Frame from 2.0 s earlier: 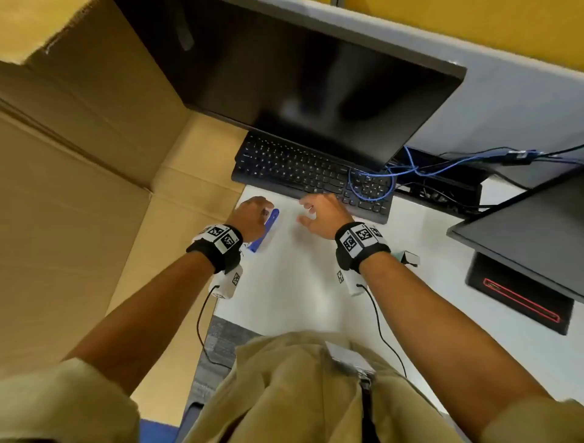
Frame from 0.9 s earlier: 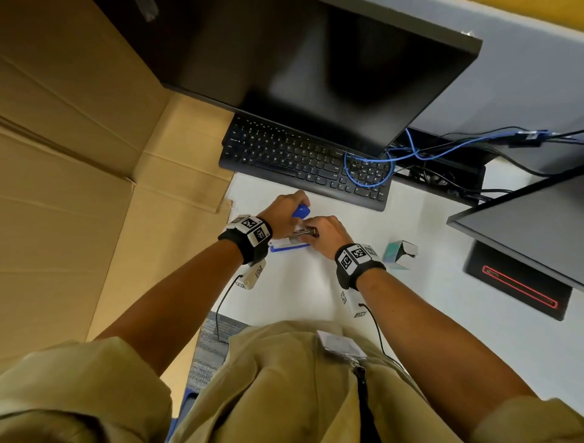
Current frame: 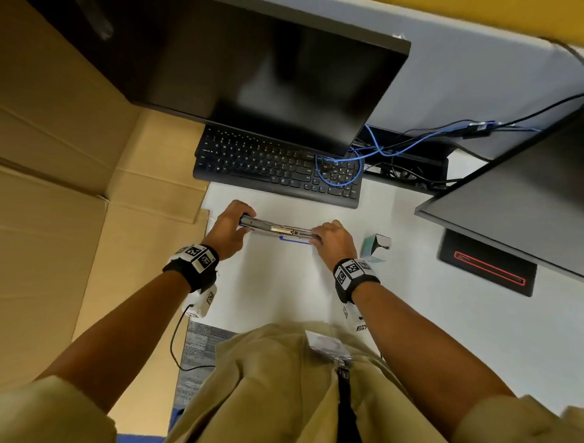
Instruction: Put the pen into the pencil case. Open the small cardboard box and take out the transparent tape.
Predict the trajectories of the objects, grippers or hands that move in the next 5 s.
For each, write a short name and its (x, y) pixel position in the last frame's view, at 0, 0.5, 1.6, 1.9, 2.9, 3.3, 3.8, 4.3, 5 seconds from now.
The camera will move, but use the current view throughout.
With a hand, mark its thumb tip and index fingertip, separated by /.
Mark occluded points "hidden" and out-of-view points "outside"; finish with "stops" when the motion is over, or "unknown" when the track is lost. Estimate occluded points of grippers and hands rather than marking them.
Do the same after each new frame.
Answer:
small cardboard box: (375, 247) (375, 247) (382, 247) (383, 244) (374, 248) (375, 240) (368, 248) (358, 246) (357, 251)
left hand: (246, 229)/(252, 216) (250, 239)/(253, 227) (370, 242)/(379, 242) (376, 245)/(385, 230) (366, 257)/(383, 236) (367, 254)/(370, 236) (364, 265)/(374, 235) (364, 266)/(366, 243) (361, 266)/(362, 241)
right hand: (313, 236)/(314, 232) (314, 238)/(314, 238) (381, 249)/(385, 243) (384, 258)/(394, 247) (389, 253)/(385, 238) (373, 246)/(384, 228) (382, 240)/(387, 230) (357, 253)/(356, 254) (363, 256)/(357, 258)

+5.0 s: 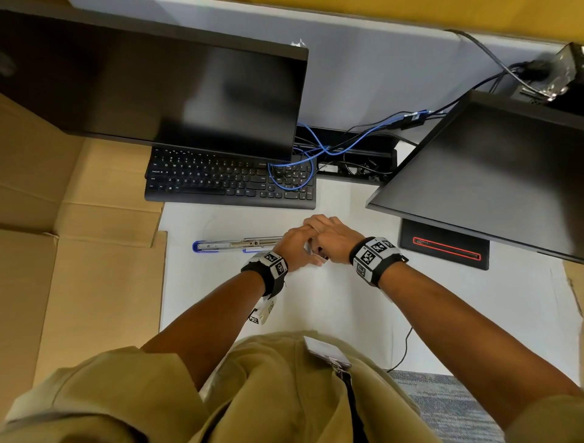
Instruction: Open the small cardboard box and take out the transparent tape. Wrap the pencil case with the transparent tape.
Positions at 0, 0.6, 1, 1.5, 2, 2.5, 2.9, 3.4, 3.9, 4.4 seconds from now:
strip of metal staples: hidden hidden hidden hidden (311, 227) (311, 228) (313, 232) (340, 223) (345, 225) (308, 230)
left hand: (323, 265)/(321, 241) (324, 264)/(318, 244) (323, 266)/(321, 244) (322, 264)/(319, 242) (312, 246)/(305, 224) (311, 226)/(309, 223) (309, 233)/(307, 229) (323, 231)/(321, 227) (326, 237)/(316, 235) (300, 236)/(302, 220)
right hand: (324, 255)/(318, 258) (322, 252)/(322, 251) (330, 249)/(321, 249) (333, 247)/(318, 241) (318, 227)/(316, 227) (310, 242)/(311, 217) (307, 252)/(311, 225) (331, 234)/(340, 218) (345, 237)/(346, 222) (317, 238)/(310, 220)

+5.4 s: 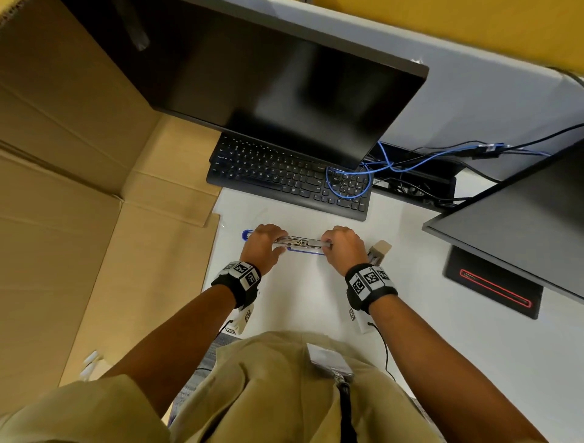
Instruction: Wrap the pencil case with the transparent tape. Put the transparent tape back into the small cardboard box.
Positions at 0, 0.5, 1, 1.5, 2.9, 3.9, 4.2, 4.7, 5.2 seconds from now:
blue stapler: (290, 242) (291, 242) (291, 242) (289, 242) (319, 247) (308, 245) (308, 245) (316, 233) (317, 235)
small cardboard box: (377, 253) (377, 253) (377, 253) (377, 253) (373, 264) (386, 256) (380, 255) (362, 239) (360, 238)
left hand: (286, 249)/(287, 236) (286, 245)/(288, 236) (287, 244)/(289, 237) (263, 247)/(264, 235) (316, 251)/(322, 240) (373, 262)/(367, 247) (358, 262)/(359, 243) (323, 239)/(308, 233) (329, 237)/(310, 234)
right hand: (328, 245)/(323, 245) (324, 247)/(322, 245) (327, 244)/(325, 247) (328, 250)/(313, 243) (365, 245)/(363, 230) (381, 269)/(379, 255) (370, 269)/(372, 255) (358, 253)/(356, 239) (357, 254)/(354, 240)

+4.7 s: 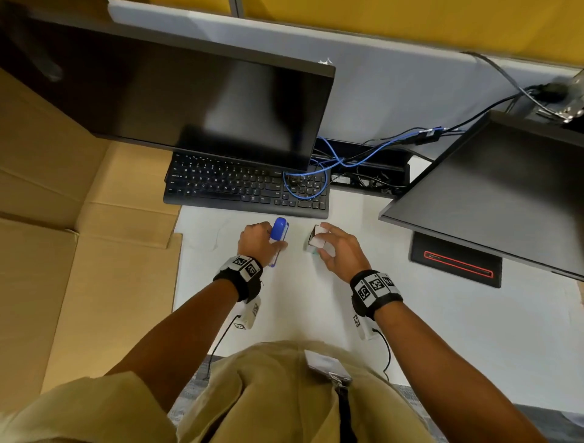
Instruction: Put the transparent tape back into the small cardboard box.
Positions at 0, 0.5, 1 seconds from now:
right hand: (322, 251)/(319, 238) (321, 252)/(317, 239) (316, 249)/(319, 223)

